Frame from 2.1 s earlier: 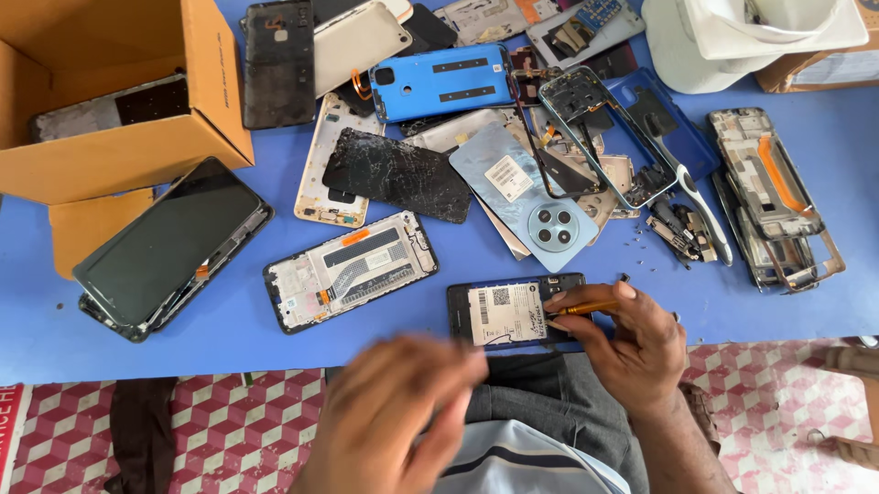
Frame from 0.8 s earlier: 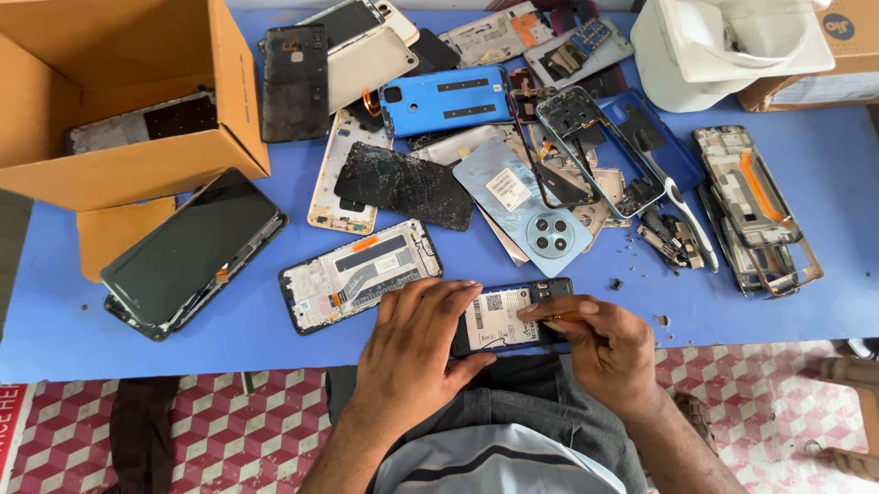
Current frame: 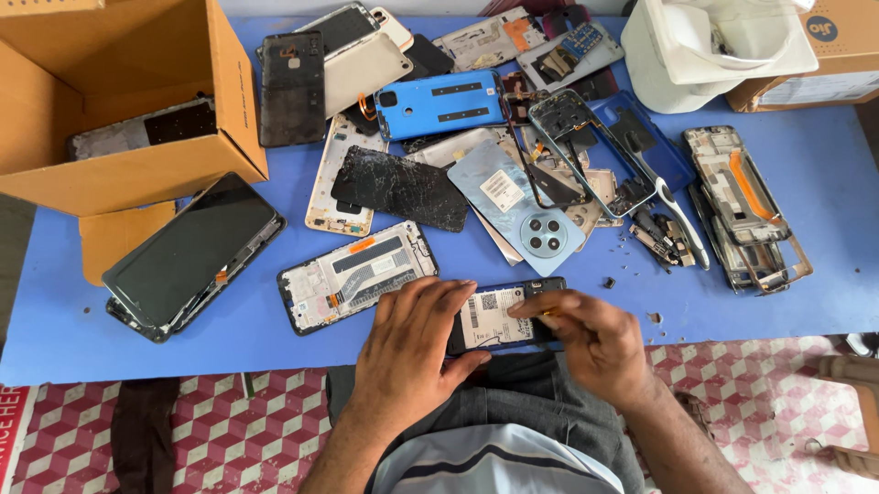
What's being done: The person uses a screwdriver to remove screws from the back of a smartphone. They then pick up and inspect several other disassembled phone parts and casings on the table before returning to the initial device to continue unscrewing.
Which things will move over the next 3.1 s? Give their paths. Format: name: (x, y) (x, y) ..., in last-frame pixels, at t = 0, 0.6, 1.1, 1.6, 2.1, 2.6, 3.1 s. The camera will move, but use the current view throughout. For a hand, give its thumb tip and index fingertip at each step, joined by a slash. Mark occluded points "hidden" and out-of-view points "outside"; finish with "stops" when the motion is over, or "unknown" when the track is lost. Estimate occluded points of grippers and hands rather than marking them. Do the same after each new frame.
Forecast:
orange screwdriver: (549, 313) (547, 316) (538, 307) (550, 286) (583, 261) (579, 268) (591, 266)
black smartphone with white label: (503, 314) (503, 316) (491, 307) (487, 297) (481, 305) stops
phone display assembly with orange sticker: (357, 276) (357, 276) (357, 276) (357, 276) (375, 269) (341, 300) (324, 308)
left hand: (487, 362)/(467, 285) (485, 361)/(462, 285) (470, 353)/(450, 283) (468, 336)/(447, 275) (394, 312)/(352, 248) (353, 318)/(300, 257) (366, 242)/(346, 195)
right hand: (548, 316)/(563, 298) (552, 313)/(559, 294) (542, 306)/(556, 286) (548, 294)/(563, 255) (568, 278)/(603, 216) (568, 280)/(604, 221) (576, 279)/(613, 224)

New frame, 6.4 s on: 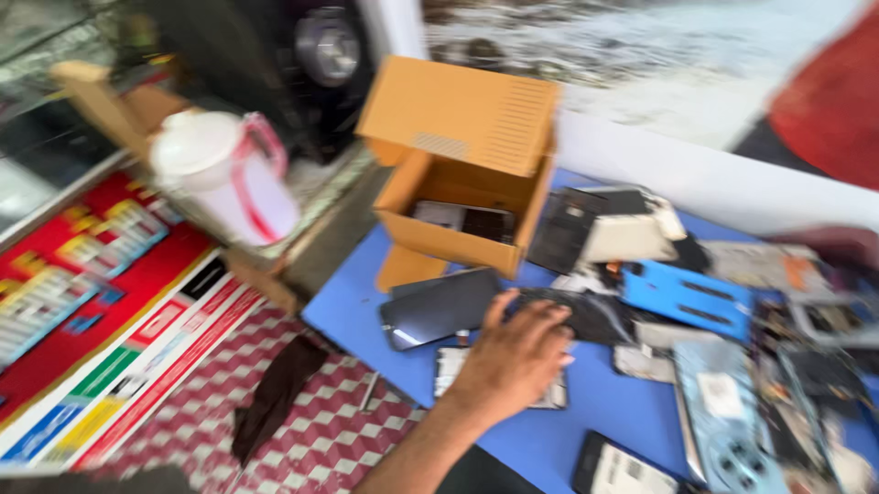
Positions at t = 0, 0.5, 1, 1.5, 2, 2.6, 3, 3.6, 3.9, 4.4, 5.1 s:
cracked black screen: (577, 314) (609, 316) (640, 326) stops
black phone back cover: (564, 229) (564, 229) (579, 216) (632, 214) (624, 226) (620, 234) (600, 244) stops
bright blue phone back cover: (687, 299) (687, 299) (687, 299) (687, 299) (687, 299) (687, 299) (687, 299) (710, 303) (733, 296) (665, 277) (625, 297)
left hand: (567, 360)/(564, 331) (585, 341)/(588, 293) (603, 275)/(591, 260) (597, 241)/(591, 235) (576, 239)/(574, 236) (604, 278)/(593, 270) (602, 296)/(588, 273) (668, 319)/(669, 301) (687, 294)/(687, 289) (645, 298)/(637, 289) (605, 338)/(609, 309)
right hand: (741, 478)/(796, 462) outside outside/(783, 492) outside outside/(760, 493) outside outside/(733, 490) outside/(744, 493) outside outside outside

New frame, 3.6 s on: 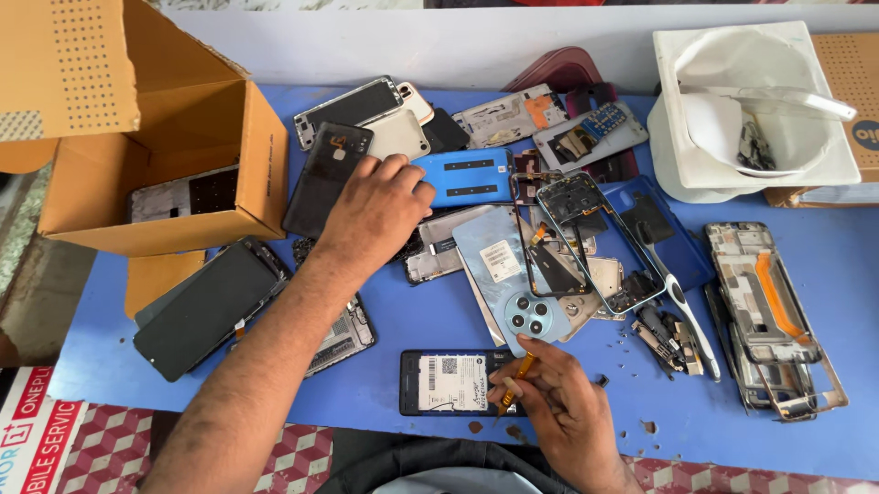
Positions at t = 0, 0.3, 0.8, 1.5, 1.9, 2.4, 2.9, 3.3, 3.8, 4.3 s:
orange screwdriver: (518, 379) (519, 378) (521, 380) (543, 375) (557, 368) (543, 373) (654, 351) (620, 315) (667, 331) (703, 356)
bright blue phone back cover: (456, 178) (462, 165) (383, 181) (364, 219) (361, 223) (375, 228) stops
teal phone midframe: (602, 242) (602, 242) (602, 242) (602, 242) (602, 242) (602, 242) (602, 242) (603, 239) (602, 252) (628, 257)
thin dark phone rim: (552, 233) (552, 233) (552, 233) (552, 233) (552, 233) (552, 233) (552, 233) (552, 233) (549, 233) (496, 225)
left hand: (425, 214)/(419, 196) (417, 185)/(415, 180) (365, 214)/(352, 209) (354, 271)/(341, 242) (338, 294)/(283, 249) (359, 296)/(300, 242) (355, 294)/(305, 243) (370, 282)/(343, 257) (507, 302)/(527, 274) (483, 304)/(485, 293)
right hand: (518, 384)/(523, 338) (519, 384)/(524, 338) (523, 383)/(527, 340) (547, 371)/(559, 330) (564, 360)/(575, 321) (549, 372)/(556, 333) (609, 346)/(647, 316) (601, 320)/(619, 307) (640, 314)/(645, 320) (672, 329)/(675, 328)

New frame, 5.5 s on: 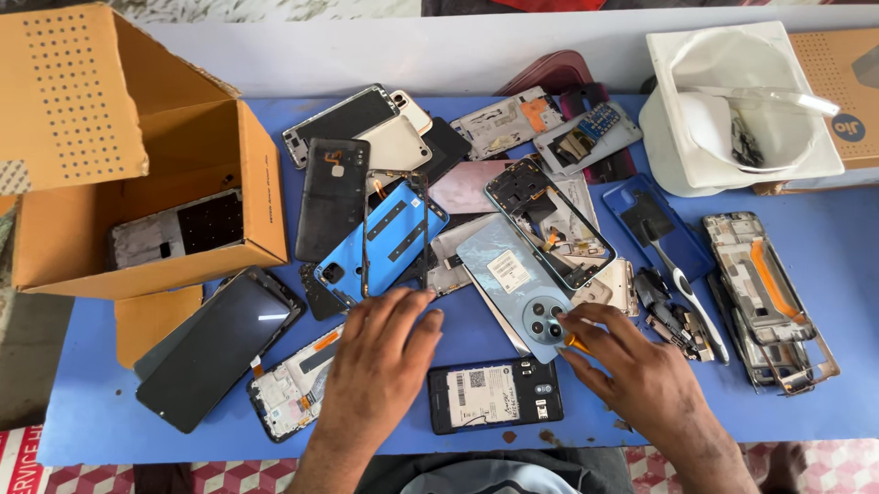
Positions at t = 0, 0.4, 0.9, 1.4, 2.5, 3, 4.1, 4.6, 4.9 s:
orange screwdriver: (575, 343) (578, 344) (609, 319) (616, 321) (828, 355) (701, 309) (728, 431) (687, 445) (613, 430)
white and grey toothbrush: (684, 287) (684, 287) (684, 287) (684, 287) (782, 307) (691, 284) (712, 312) stops
left hand: (433, 335)/(432, 312) (463, 337)/(481, 300) (489, 318)/(502, 294) (482, 316)/(501, 287) (491, 313)/(493, 282) (486, 309)/(485, 279) (429, 421)/(412, 383) (460, 453)/(422, 382) (453, 454)/(425, 381)
right hand: (567, 363)/(568, 320) (572, 357)/(575, 328) (588, 323)/(598, 302) (601, 331)/(612, 301) (777, 340)/(792, 327) (692, 307)/(703, 300) (739, 417)/(681, 395) (703, 449)/(668, 410) (599, 423)/(604, 403)

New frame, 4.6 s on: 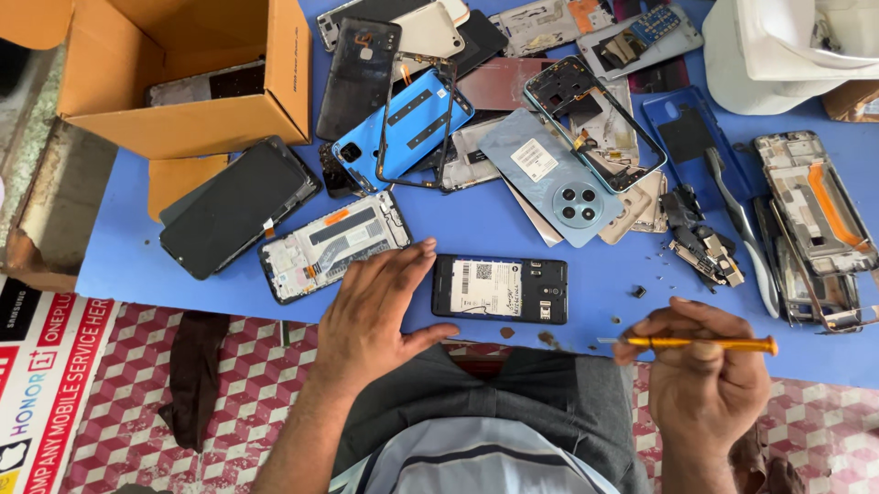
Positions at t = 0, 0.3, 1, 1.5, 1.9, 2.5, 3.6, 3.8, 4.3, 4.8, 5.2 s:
orange screwdriver: (691, 343) (615, 324) (586, 278) (595, 275) (601, 273) (518, 319) (476, 368) (472, 363) stops
left hand: (457, 334)/(428, 250) (450, 334)/(431, 253) (447, 343)/(428, 261) (445, 340)/(422, 260) (443, 340)/(419, 259) (435, 360)/(426, 288) (434, 335)/(450, 302) (438, 341)/(450, 303) (445, 347)/(450, 302) (434, 323)/(449, 300) (431, 318)/(445, 296)
right hand: (708, 343)/(676, 312) (602, 318)/(609, 297) (582, 274)/(626, 234) (595, 269)/(640, 237) (598, 267)/(642, 234) (522, 314)/(551, 293) (474, 373)/(496, 382) (476, 373)/(488, 378) (477, 370)/(475, 370) (482, 369)/(479, 364) (483, 373)/(481, 363)

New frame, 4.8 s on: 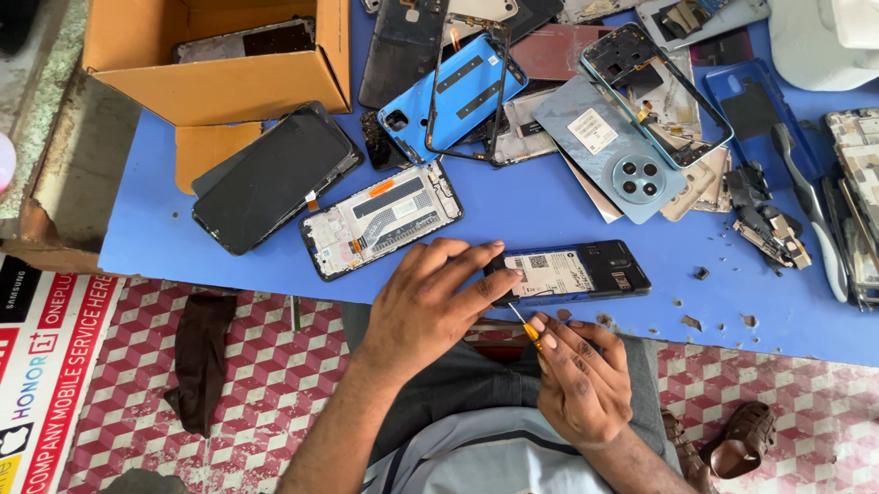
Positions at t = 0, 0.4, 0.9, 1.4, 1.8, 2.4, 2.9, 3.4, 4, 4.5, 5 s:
orange screwdriver: (530, 331) (534, 332) (532, 334) (535, 342) (532, 340) (527, 333) (524, 328) (526, 324) (530, 317) (520, 314) (517, 315)
black smartphone with white label: (570, 272) (571, 267) (567, 268) (554, 275) (557, 275) (557, 277) (552, 286) (547, 290) (544, 288) (535, 288) (535, 287)
left hand: (492, 296)/(513, 269) (488, 291)/(508, 266) (491, 297)/(509, 268) (499, 336)/(503, 282) (501, 333)/(503, 282) (501, 335)/(503, 283) (499, 327)/(500, 284) (483, 306)/(491, 279) (482, 333)/(491, 256) (477, 330)/(487, 256) (479, 328)/(481, 254)
right hand: (546, 343)/(548, 337) (548, 347)/(549, 335) (557, 353)/(550, 339) (558, 361)/(550, 344) (549, 353)/(551, 348) (546, 348)/(541, 341) (550, 351)/(542, 333) (561, 338)/(545, 321) (548, 334)/(538, 309) (536, 320)/(529, 306) (528, 324)/(515, 301)

